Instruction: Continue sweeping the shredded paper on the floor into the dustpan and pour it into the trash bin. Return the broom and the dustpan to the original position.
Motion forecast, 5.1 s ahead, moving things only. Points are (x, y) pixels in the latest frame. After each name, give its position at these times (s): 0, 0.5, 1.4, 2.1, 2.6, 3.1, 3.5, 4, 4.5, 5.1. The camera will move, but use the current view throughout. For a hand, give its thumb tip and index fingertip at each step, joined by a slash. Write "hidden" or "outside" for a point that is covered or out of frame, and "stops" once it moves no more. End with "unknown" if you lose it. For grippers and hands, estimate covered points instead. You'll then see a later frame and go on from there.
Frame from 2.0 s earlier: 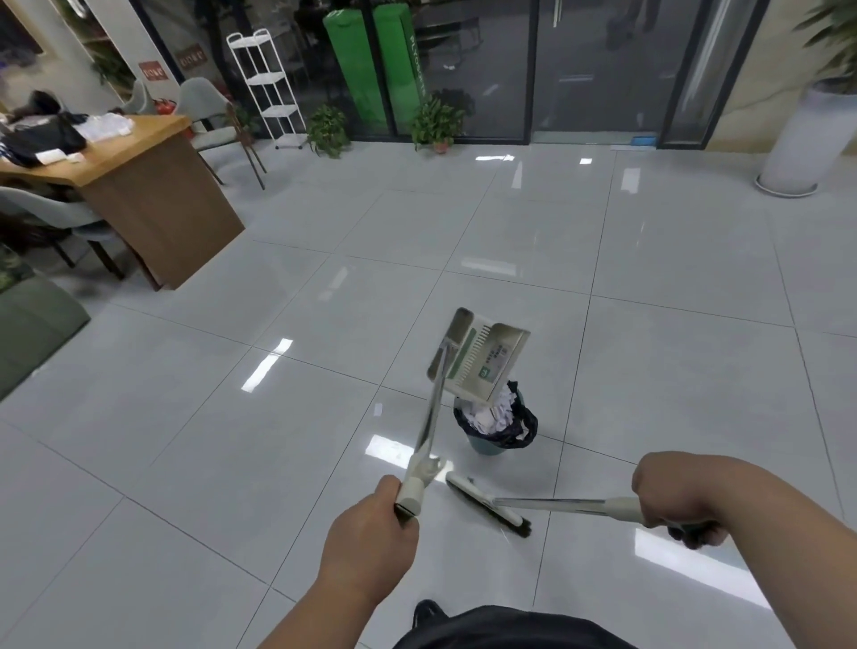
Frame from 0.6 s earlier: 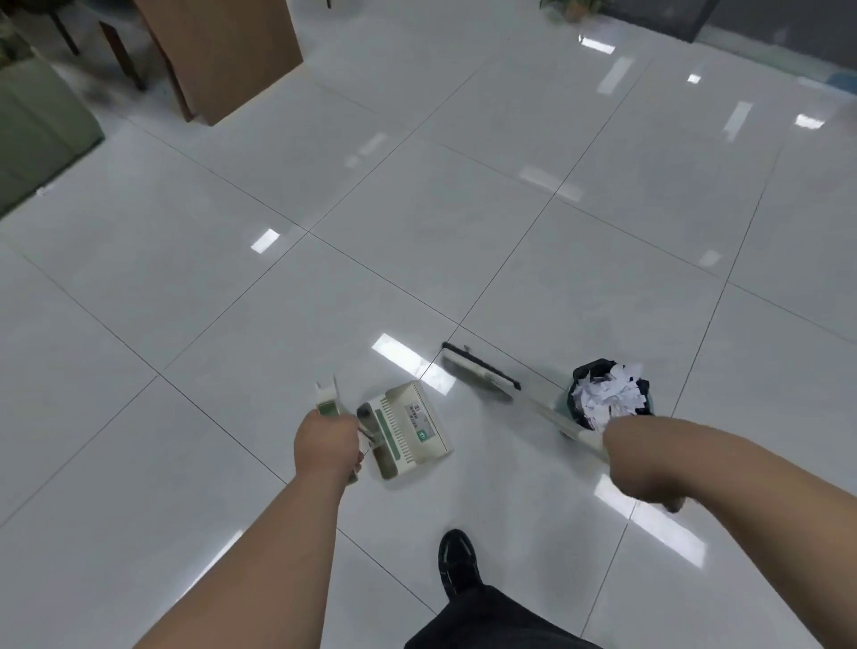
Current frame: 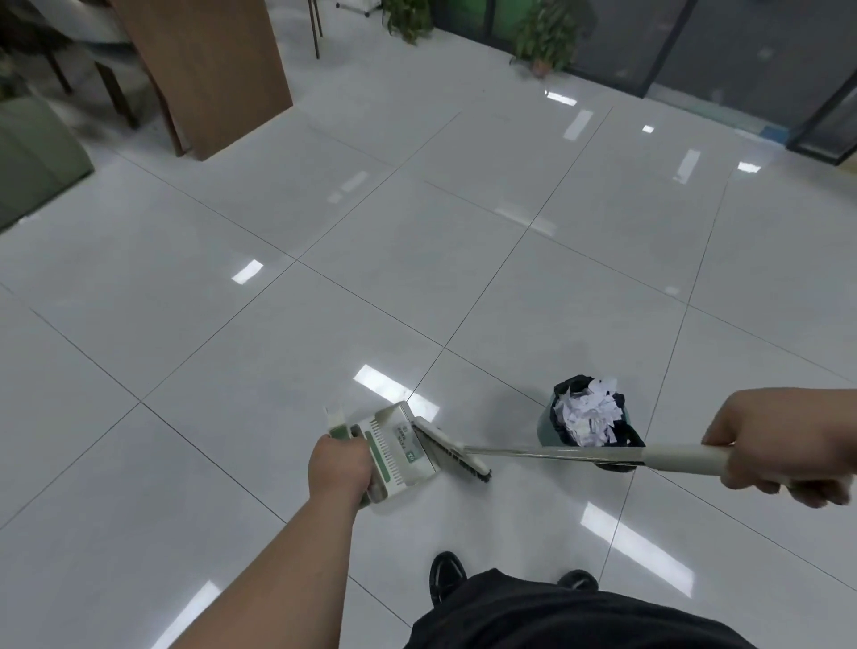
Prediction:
white broom with metal handle: (562, 454) (658, 455) (750, 472) (798, 555) (813, 573) (815, 571) (808, 555) (707, 466) (711, 314) (595, 213)
white long-handled dustpan: (395, 451) (430, 442) (530, 448) (610, 322) (661, 336) (671, 344) (660, 323) (546, 319) (498, 362) (502, 382)
left hand: (360, 447)/(363, 449) (436, 443)/(435, 439) (598, 428)/(605, 428) (819, 416)/(809, 408) (840, 476)/(851, 469) (830, 483)/(831, 475) (816, 456)/(821, 449) (684, 379)/(685, 375) (557, 315)/(559, 317) (547, 290)/(545, 289)
right hand: (750, 480)/(747, 485) outside outside outside outside outside outside outside outside outside

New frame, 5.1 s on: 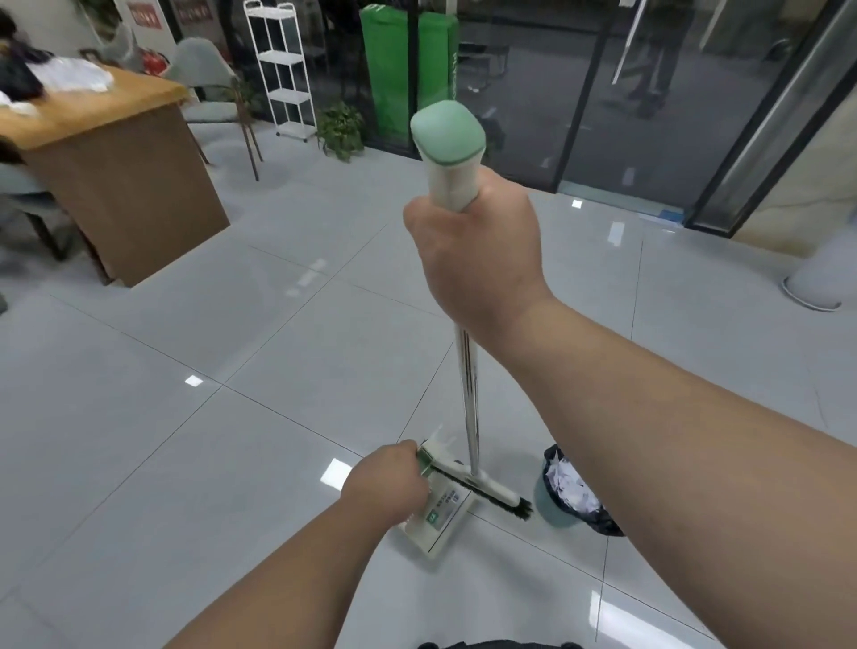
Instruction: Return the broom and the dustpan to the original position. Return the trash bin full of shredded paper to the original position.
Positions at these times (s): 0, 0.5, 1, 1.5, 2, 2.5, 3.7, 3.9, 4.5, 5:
white broom with metal handle: (467, 368) (432, 362) (405, 345) (410, 345) (276, 357) (425, 469) (425, 469) (425, 469) hidden hidden
white long-handled dustpan: (437, 514) (413, 516) (441, 496) (408, 501) (393, 500) (410, 490) (410, 490) (410, 490) hidden hidden
teal trash bin with black liner and shredded paper: (573, 491) (573, 491) (573, 491) (573, 491) (573, 491) (573, 491) (579, 473) (598, 446) (684, 321) (626, 209)
left hand: (414, 473)/(414, 471) (403, 460)/(404, 458) (393, 450)/(399, 446) (394, 415)/(392, 420) (340, 419)/(323, 427) (484, 489)/(459, 451) (548, 489)/(535, 475) (554, 471)/(541, 458) (662, 284)/(641, 284) (610, 161)/(609, 173)
right hand: (424, 213)/(462, 222) (389, 206)/(418, 229) (350, 296)/(385, 305) (417, 282)/(424, 270) (505, 421)/(502, 419) (569, 477)/(565, 482) (607, 505)/(604, 502) (629, 481)/(627, 479) (793, 339)/(790, 336) (732, 185)/(729, 185)

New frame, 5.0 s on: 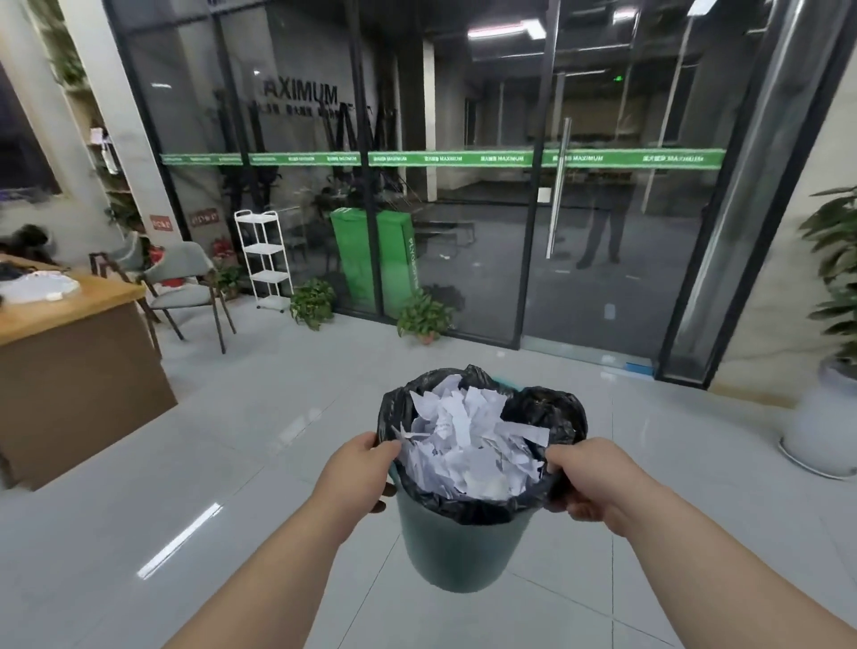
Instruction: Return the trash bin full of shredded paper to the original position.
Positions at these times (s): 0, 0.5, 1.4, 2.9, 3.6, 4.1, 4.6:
teal trash bin with black liner and shredded paper: (469, 468) (424, 373) (418, 289) (367, 261) (373, 302) (379, 311) (382, 314)
left hand: (395, 444)/(402, 455) (373, 352)/(377, 357) (396, 273)/(398, 277) (353, 250)/(355, 251) (360, 297)/(361, 297) (367, 307)/(367, 308) (370, 310)/(370, 310)
right hand: (556, 473)/(551, 475) (471, 350)/(465, 354) (442, 263)/(441, 266) (381, 248)/(380, 249) (383, 292)/(382, 290) (389, 303)/(388, 302) (392, 307)/(391, 306)

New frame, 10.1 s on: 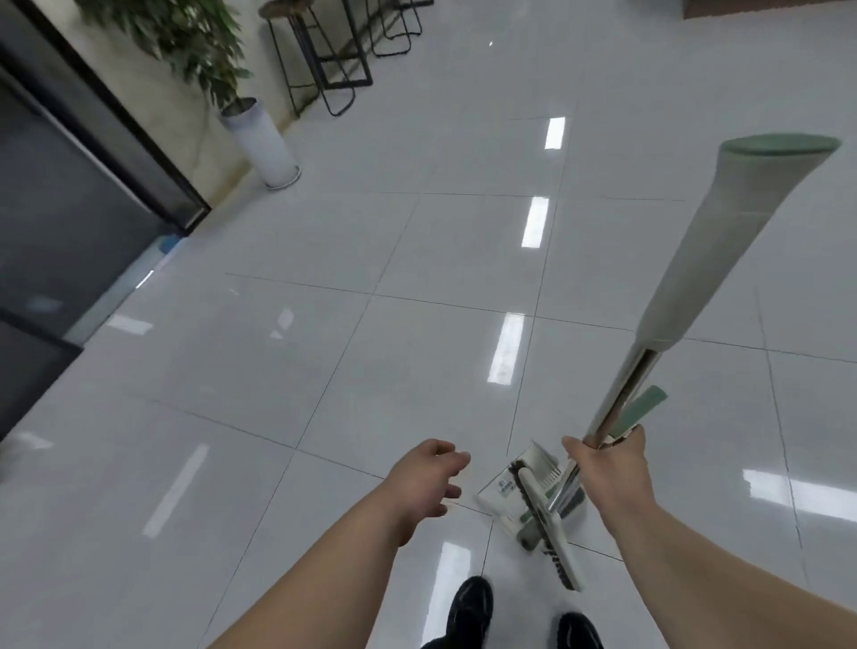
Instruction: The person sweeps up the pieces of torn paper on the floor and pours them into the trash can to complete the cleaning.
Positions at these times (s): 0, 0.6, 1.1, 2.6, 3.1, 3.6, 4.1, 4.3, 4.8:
white broom with metal handle: (619, 395) (408, 337) (11, 445) outside outside outside outside outside outside
white long-handled dustpan: (525, 498) (425, 557) outside outside outside outside outside outside outside
left hand: (465, 454)/(458, 451) (257, 580)/(268, 580) outside outside outside outside outside outside outside
right hand: (567, 440)/(609, 437) (390, 439)/(455, 378) (2, 579)/(62, 482) outside outside outside outside outside outside

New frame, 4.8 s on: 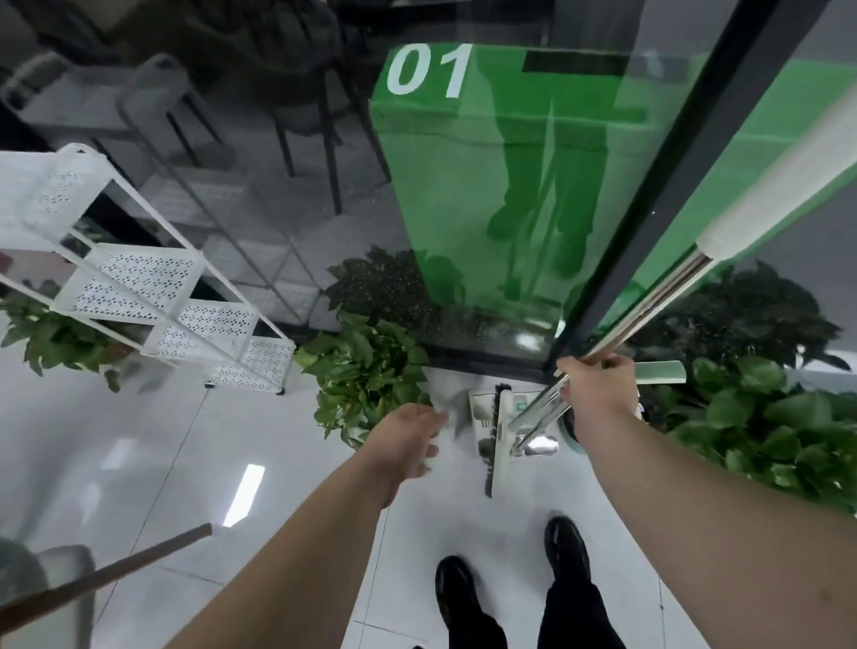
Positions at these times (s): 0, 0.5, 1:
white broom with metal handle: (643, 308) (625, 277) (548, 296)
white long-handled dustpan: (514, 422) (506, 395) (505, 404)
left hand: (441, 415)/(444, 421) (445, 395)/(445, 398) (445, 408)/(446, 416)
right hand: (561, 360)/(593, 356) (543, 325)/(574, 330) (517, 372)/(563, 338)

